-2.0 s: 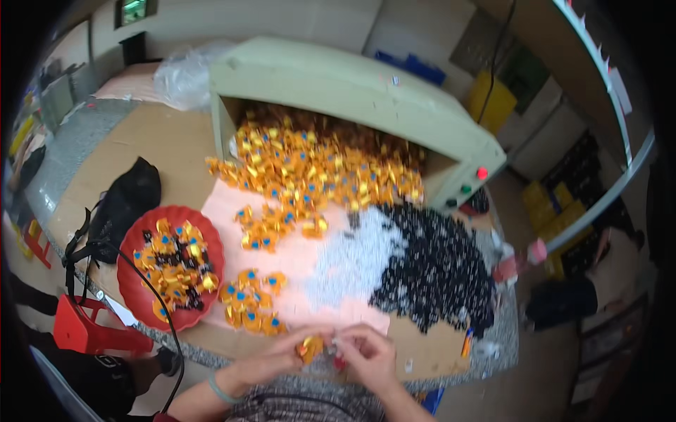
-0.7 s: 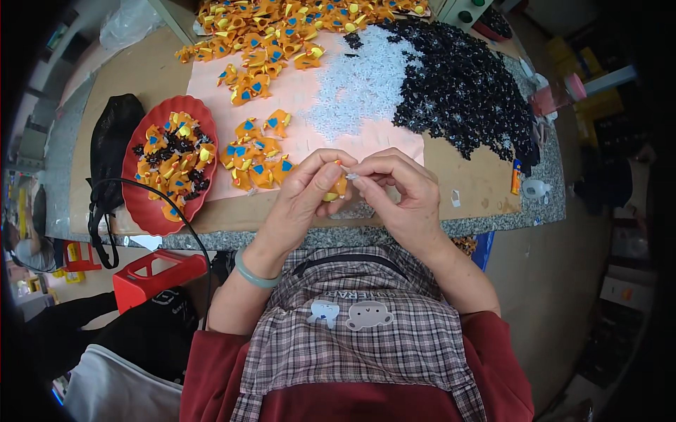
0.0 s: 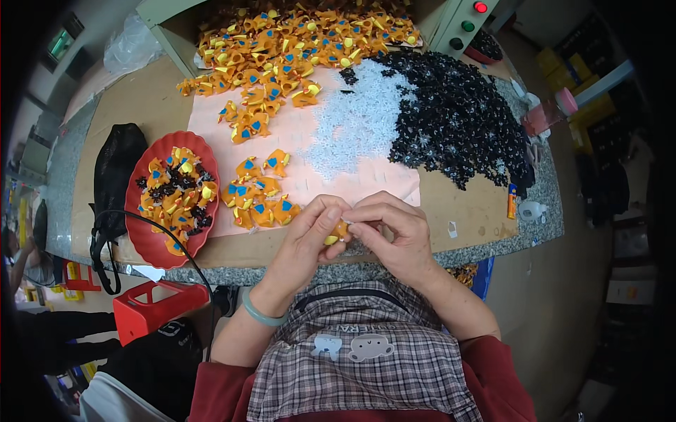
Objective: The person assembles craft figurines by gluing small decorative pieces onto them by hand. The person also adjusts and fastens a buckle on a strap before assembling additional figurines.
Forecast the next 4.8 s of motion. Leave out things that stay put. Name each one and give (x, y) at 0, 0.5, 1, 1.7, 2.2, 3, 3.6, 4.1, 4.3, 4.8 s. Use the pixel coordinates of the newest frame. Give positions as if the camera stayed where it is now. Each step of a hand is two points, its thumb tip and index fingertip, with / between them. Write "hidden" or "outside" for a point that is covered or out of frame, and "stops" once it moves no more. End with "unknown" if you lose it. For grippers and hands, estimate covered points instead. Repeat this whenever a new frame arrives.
orange dragon figurine: (338, 232) (335, 234) (336, 236) (338, 241) (304, 220) (261, 195) (283, 198) (329, 211) (331, 210) (338, 212)
small white flower piece: (350, 225) hidden hidden hidden (311, 211) hidden hidden hidden hidden hidden
left hand: (334, 208)/(349, 214) (333, 207)/(349, 213) (332, 209)/(346, 216) (336, 207)/(349, 222) (298, 192)/(315, 199) (276, 184)/(273, 172) (290, 192)/(292, 182) (335, 206)/(342, 199) (342, 210)/(348, 204) (356, 209)/(363, 201)
right hand: (355, 227)/(349, 215) (356, 227)/(347, 216) (357, 231)/(344, 220) (353, 240)/(339, 225) (361, 208)/(346, 191) (420, 166)/(415, 155) (420, 152)/(424, 141) (424, 153)/(427, 150) (418, 158)/(421, 152) (412, 168)/(416, 157)

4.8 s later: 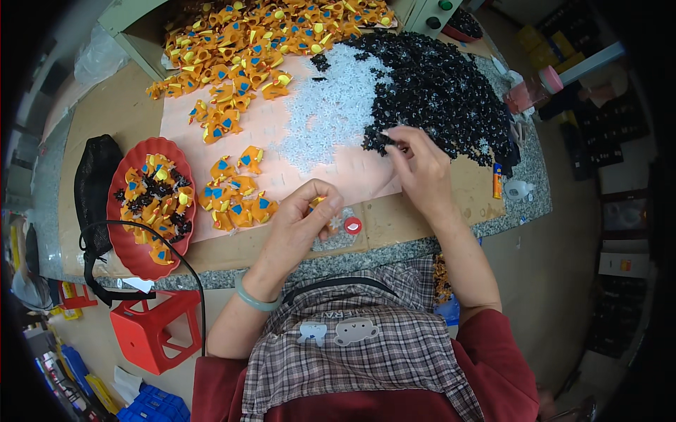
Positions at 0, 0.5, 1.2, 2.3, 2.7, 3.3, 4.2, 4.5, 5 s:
orange dragon figurine: (317, 203) (313, 201) (318, 206) (370, 170) (339, 198) (316, 207) (315, 209) (315, 209) (318, 214)
black snowflake piece: (389, 141) (341, 183) (350, 184) (406, 167) (373, 196) (351, 199) (372, 212) (367, 221) (364, 225)
left hand: (335, 197)/(342, 188) (342, 196)/(339, 167) (339, 201)/(339, 172) (386, 166)/(388, 154) (364, 200)/(364, 197) (341, 200)/(344, 198) (316, 220)/(326, 197) (312, 212)/(332, 191) (315, 199)/(333, 199)
right hand: (390, 151)/(394, 138) (351, 198)/(357, 180) (365, 181)/(356, 175) (409, 159)/(405, 149) (380, 181)/(374, 164) (365, 197)/(354, 186) (373, 215)/(369, 206) (369, 225)/(366, 214) (367, 228)/(363, 220)

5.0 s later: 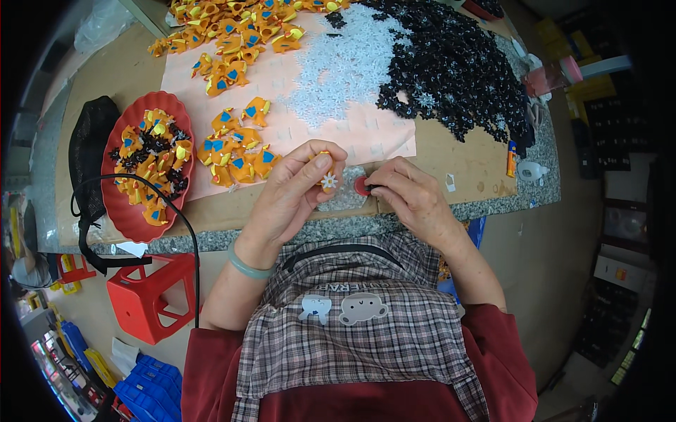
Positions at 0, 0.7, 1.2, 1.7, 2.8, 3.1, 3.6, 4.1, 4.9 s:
orange dragon figurine: (326, 171) (316, 181) (309, 188) (316, 182) (311, 171) (319, 178) (335, 192) stops
small white flower piece: (330, 181) (330, 193) (311, 184) (328, 193) (303, 181) (309, 191) (328, 202) (322, 205) (319, 206)
black snowflake piece: (374, 188) (366, 189) (391, 178) (385, 188) (484, 173) (461, 190) (406, 193) (393, 195) (392, 194)
left hand: (325, 154)/(343, 156) (338, 152)/(346, 175) (312, 142)/(319, 165) (336, 152)/(338, 170) (309, 136)/(326, 135) (319, 141)/(332, 129) (344, 154)/(347, 136) (335, 158)/(338, 141) (335, 157)/(337, 139)
right hand: (378, 191)/(373, 181) (362, 195)/(356, 179) (388, 183)/(386, 172) (383, 192)/(381, 182) (473, 183)/(471, 160) (454, 200)/(454, 178) (406, 200)/(402, 187) (389, 196)/(387, 186) (537, 116)/(539, 111)

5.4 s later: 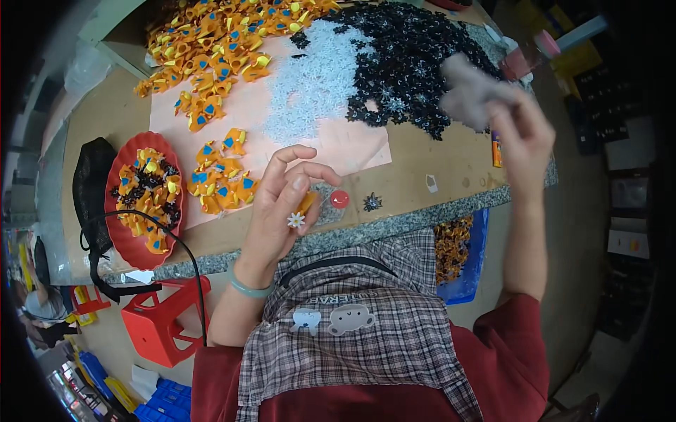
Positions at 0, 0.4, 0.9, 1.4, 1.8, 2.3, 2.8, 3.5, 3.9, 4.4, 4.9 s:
orange dragon figurine: (305, 204) (300, 203) (300, 194) (300, 186) (294, 188) (297, 189) (310, 206) (303, 200) (275, 199) (259, 197) (264, 199)
small white flower piece: (296, 219) (284, 220) (296, 210) (291, 201) (282, 201) (287, 208) (293, 219) (278, 204) (258, 206) (247, 205) (254, 209)
grey cloth: (470, 93) (333, 177) (316, 198) (380, 217) (323, 209) (324, 235) (339, 171) (360, 178) (376, 178) (460, 157) (457, 166)
left hand: (301, 172)/(315, 152) (285, 171)/(304, 150) (279, 163)/(298, 137) (281, 160)/(302, 137) (278, 162)/(308, 141) (272, 162)/(298, 137) (291, 171)/(318, 145) (287, 172)/(323, 146) (264, 168)/(299, 142) (251, 169)/(281, 148) (253, 172)/(285, 153)
right hand: (492, 106)/(489, 90) (361, 188)/(339, 180) (307, 215)/(313, 199) (375, 230)/(372, 193) (319, 220)/(320, 188) (323, 237)/(323, 224) (339, 158)/(342, 150) (359, 177)/(349, 160) (385, 176)/(370, 161) (463, 159)/(456, 138) (378, 212)/(380, 195)

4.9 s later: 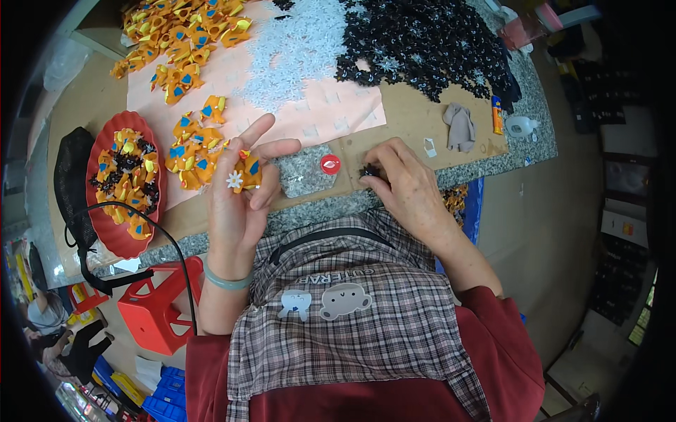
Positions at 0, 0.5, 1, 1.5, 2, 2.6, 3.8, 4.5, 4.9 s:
orange dragon figurine: (247, 170) (286, 174) (308, 206) (301, 194) (295, 183) (296, 187) (217, 114) stops
small white flower piece: (235, 180) (278, 184) (307, 202) (309, 200) hidden hidden hidden hidden hidden
black snowflake piece: (370, 172) (372, 164) (338, 202) (331, 208) (330, 209) hidden (245, 114) stops
black mesh pouch with strap: (75, 174) (75, 174) (75, 174) (75, 174) (75, 174) (75, 174) (75, 174) (78, 185) (64, 190)
left hand: (231, 140)/(266, 117) (263, 143)/(306, 147) (302, 155)/(324, 179) (307, 156)/(322, 179) (313, 164)/(314, 177) (309, 165)/(310, 185) (218, 300)/(230, 296) (87, 216)/(81, 218) (55, 216)/(51, 214)
right hand: (372, 176)/(373, 158) (373, 169)/(366, 159) (332, 208)/(329, 189) (328, 213)/(323, 194) (342, 214)/(328, 194) (334, 219)/(326, 198) (247, 102)/(220, 93) (281, 103)/(254, 98) (284, 108)/(261, 105)

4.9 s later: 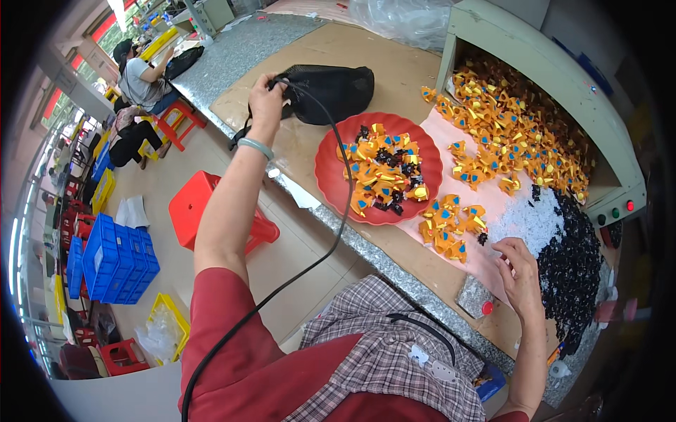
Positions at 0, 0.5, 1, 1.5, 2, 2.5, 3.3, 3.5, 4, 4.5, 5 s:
black mesh pouch with strap: (327, 92) (250, 88) (210, 387) (253, 359) (268, 387) (287, 385) (290, 371) (297, 374) (314, 380) (321, 379) (321, 374)
left hand: (284, 83)/(281, 77) (202, 59)/(201, 49) (148, 231)/(144, 219) (215, 282)/(219, 277) (186, 306)/(173, 299) (211, 347)/(204, 341) (242, 338)/(237, 334) (257, 336)/(257, 320) (259, 341)/(282, 279) (324, 338)/(336, 257) (388, 355)/(412, 315)
right hand: (503, 261)/(498, 248) (503, 266)/(499, 252) (338, 317)/(324, 290) (322, 330)/(308, 314) (330, 294)/(323, 290) (310, 282)/(303, 265) (432, 275)/(418, 253) (469, 304)/(466, 287) (489, 306)/(488, 313) (506, 312)/(511, 321) (503, 339)/(506, 350)

